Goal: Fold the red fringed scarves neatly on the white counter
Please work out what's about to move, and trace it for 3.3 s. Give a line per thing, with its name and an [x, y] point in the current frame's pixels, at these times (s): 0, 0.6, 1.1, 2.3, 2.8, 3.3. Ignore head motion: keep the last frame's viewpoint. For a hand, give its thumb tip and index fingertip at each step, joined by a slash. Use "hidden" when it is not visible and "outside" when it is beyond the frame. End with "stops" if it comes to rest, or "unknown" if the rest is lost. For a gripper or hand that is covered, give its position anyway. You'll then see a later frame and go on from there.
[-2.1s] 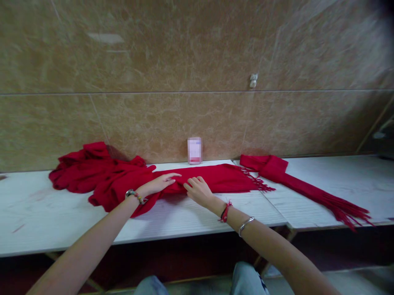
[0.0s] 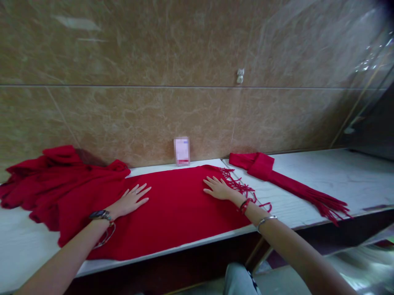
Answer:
left hand: [148, 199]/[151, 188] [165, 185]/[165, 177] [165, 184]/[164, 177] [156, 181]/[157, 175] [154, 182]/[153, 176] [154, 181]/[151, 175]
right hand: [204, 189]/[204, 180] [208, 169]/[211, 165] [197, 179]/[195, 173] [208, 173]/[208, 167] [177, 178]/[176, 173] [208, 168]/[209, 162]

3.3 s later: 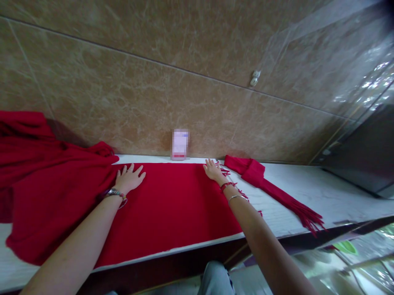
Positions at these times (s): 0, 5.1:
left hand: [144, 172]/[141, 165] [164, 184]/[164, 174]
right hand: [204, 167]/[205, 161] [224, 175]/[223, 169]

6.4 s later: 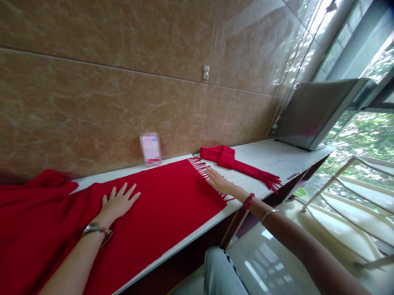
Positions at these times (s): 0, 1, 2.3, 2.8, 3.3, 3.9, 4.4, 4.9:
red fringed scarf: [135, 217] [135, 217] [132, 216] [131, 220] [131, 218] [134, 217] [136, 216] [127, 232]
right hand: [206, 180]/[202, 171] [236, 177]/[233, 179] [241, 185]/[237, 187] [211, 176]/[207, 177] [205, 169]/[200, 169] [198, 168]/[195, 167] [201, 165]/[198, 165] [171, 182]/[167, 176]

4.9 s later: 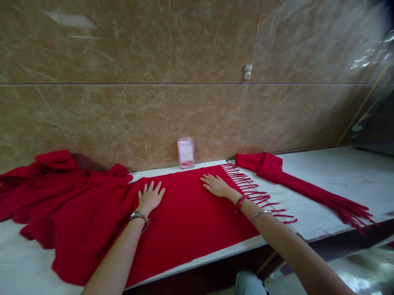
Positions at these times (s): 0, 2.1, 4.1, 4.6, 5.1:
red fringed scarf: [163, 223] [160, 226] [150, 236] [153, 237] [162, 235]
left hand: [163, 189]/[160, 183] [134, 188]/[135, 182] [71, 240]/[86, 242] [68, 244]/[80, 249] [147, 229]/[150, 214]
right hand: [204, 186]/[200, 179] [210, 176]/[207, 170] [263, 203]/[258, 208] [274, 201]/[267, 205] [247, 208]/[235, 201]

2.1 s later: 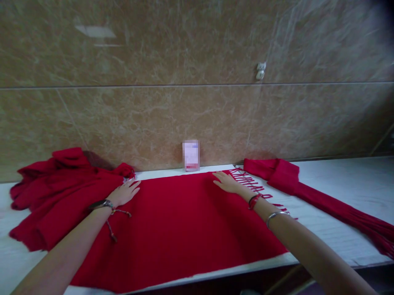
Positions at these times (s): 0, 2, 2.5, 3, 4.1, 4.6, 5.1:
red fringed scarf: [160, 229] [146, 241] [148, 242] [158, 241] [171, 201] [170, 203] [174, 202]
left hand: [137, 188]/[139, 182] [72, 236]/[87, 239] [69, 240]/[81, 245] [143, 233]/[149, 216] [170, 202]/[172, 189] unknown
right hand: [215, 181]/[212, 174] [273, 218]/[267, 222] [286, 217]/[277, 220] [253, 221]/[240, 211] [233, 185]/[229, 179] [241, 183]/[237, 181] unknown

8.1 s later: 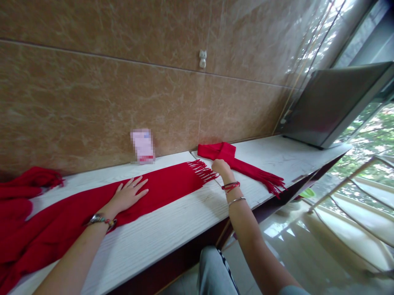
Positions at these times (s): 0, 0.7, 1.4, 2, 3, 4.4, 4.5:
right hand: [209, 165]/[211, 164] [197, 167]/[193, 168] [206, 164]/[202, 163] [197, 165]/[192, 163] [197, 164]/[194, 162] [198, 162]/[193, 160] [194, 163]/[188, 161]

